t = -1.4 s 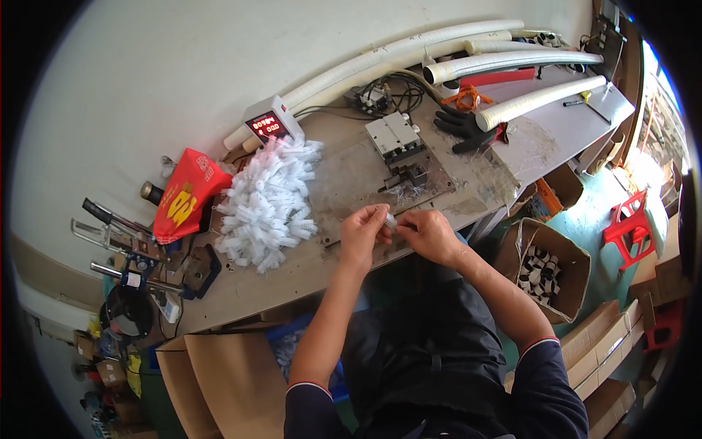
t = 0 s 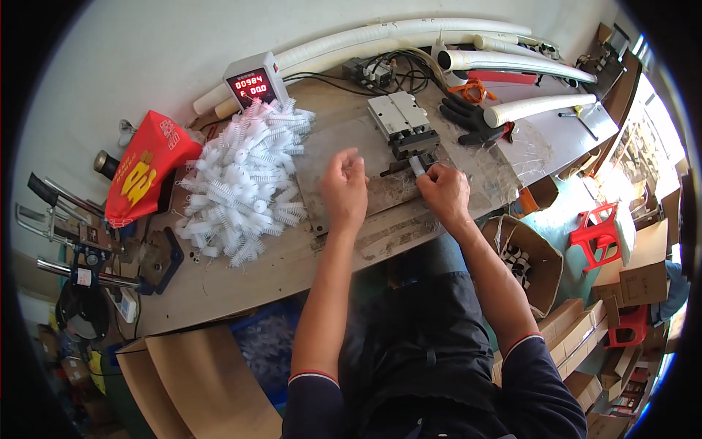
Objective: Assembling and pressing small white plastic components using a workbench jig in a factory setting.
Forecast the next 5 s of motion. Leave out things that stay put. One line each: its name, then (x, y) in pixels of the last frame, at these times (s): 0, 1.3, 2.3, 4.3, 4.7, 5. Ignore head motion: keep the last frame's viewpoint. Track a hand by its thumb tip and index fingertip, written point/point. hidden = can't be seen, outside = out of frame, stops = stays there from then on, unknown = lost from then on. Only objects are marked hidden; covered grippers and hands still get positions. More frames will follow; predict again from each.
small white bristle brush: (417, 166) (409, 162) (421, 181) hidden hidden hidden
left hand: (360, 160)/(356, 153) (383, 174)/(384, 170) (391, 186)/(395, 184) (273, 211)/(255, 190) (275, 205)/(262, 189) (258, 202)/(254, 186)

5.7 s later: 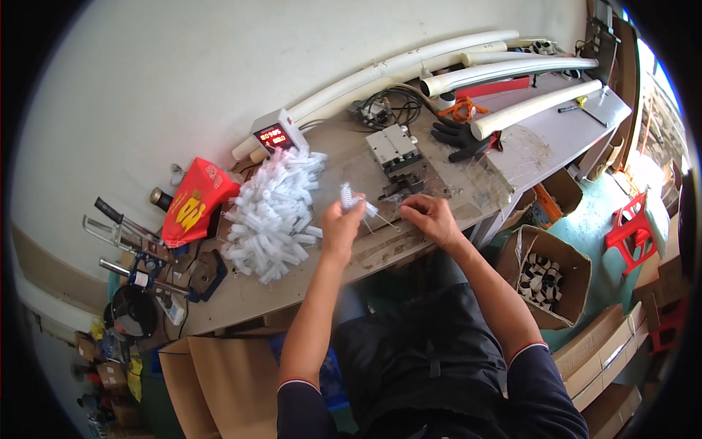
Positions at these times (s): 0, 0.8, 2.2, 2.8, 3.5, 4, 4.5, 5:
small white bristle brush: (369, 209) (409, 195) (419, 186) (409, 186) (397, 186) (395, 196) (398, 197) hidden
handful of white bristle brushes: (349, 198) (331, 179) (364, 194) (392, 199) (360, 201) (363, 205) (375, 209) (348, 190)
left hand: (364, 202)/(364, 198) (346, 183)/(334, 175) (365, 194)/(361, 186) (385, 206)/(385, 192) (371, 199)/(375, 196) (376, 203)/(378, 199) (383, 209)/(384, 205) (353, 193)/(349, 189)
right hand: (405, 210)/(405, 206) (417, 211)/(422, 211) (417, 188)/(427, 198) (412, 192)/(422, 201) (419, 189)/(419, 181) (405, 193)/(403, 198) (407, 190)/(402, 202) (396, 201)/(398, 204)

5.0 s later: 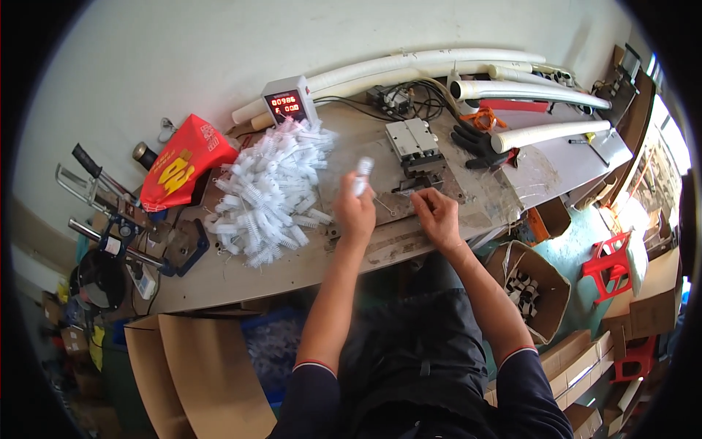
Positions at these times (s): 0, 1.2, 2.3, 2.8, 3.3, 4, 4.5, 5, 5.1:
handful of white bristle brushes: (362, 176) (349, 173) (369, 176) (393, 189) (392, 198) (404, 217) (415, 214) (330, 217) (341, 201)
left hand: (368, 180)/(364, 175) (351, 176)/(349, 171) (365, 183)/(363, 177) (394, 192)/(388, 183) (383, 198)/(391, 188) (391, 206)/(406, 197) (395, 209)/(407, 200) (330, 214)/(321, 206) (338, 212)/(328, 199)
right hand: (411, 196)/(412, 199) (432, 201)/(432, 202) (427, 196)/(432, 201) (423, 205)/(429, 209) (431, 200)/(435, 195) (436, 198)/(431, 194) (438, 199)/(435, 190) (345, 210)/(343, 199) (348, 200)/(349, 193)

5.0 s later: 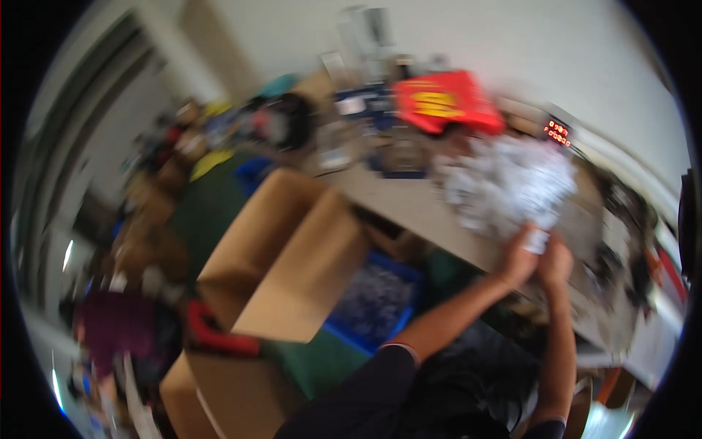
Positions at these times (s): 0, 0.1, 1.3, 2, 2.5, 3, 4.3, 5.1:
handful of white bristle brushes: (536, 240) (552, 237) (553, 226) (553, 226) (555, 226) (555, 224) (555, 237) (554, 238)
left hand: (537, 239)/(538, 227) (543, 241)/(547, 227) (542, 237)/(544, 224) (543, 235)/(543, 224) (543, 236)/(546, 219) (542, 237)/(544, 208) (552, 245)/(547, 238) (552, 247)/(548, 236)
right hand: (540, 244)/(544, 235) (546, 239)/(549, 235) (559, 242)/(557, 239) (569, 242)/(568, 229) (574, 244)/(579, 243) (572, 262)/(576, 259) (560, 267)/(565, 272) (553, 272)/(560, 265)

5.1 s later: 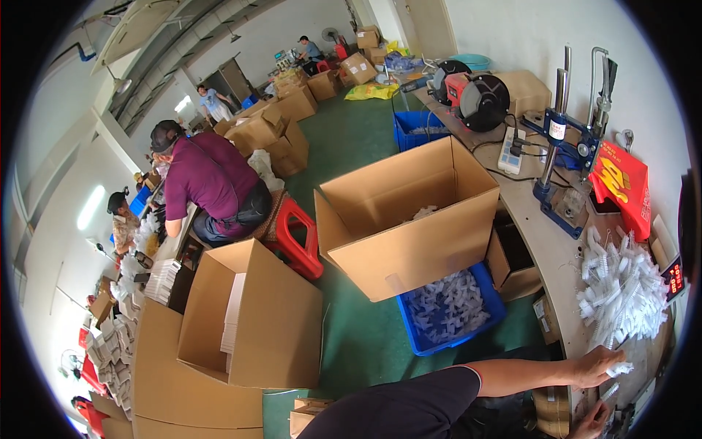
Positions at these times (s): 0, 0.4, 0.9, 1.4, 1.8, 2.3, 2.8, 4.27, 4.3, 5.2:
handful of white bristle brushes: (620, 369) (618, 371) (618, 372) (619, 369) (621, 357) (620, 353) (620, 368) (615, 380) stops
left hand: (613, 375)/(619, 364) (616, 376)/(614, 367) (613, 380)/(611, 370) (618, 375)/(614, 367) (620, 363)/(623, 354) (619, 360)/(620, 350) (619, 372)/(620, 363) (606, 380)/(609, 372) stops

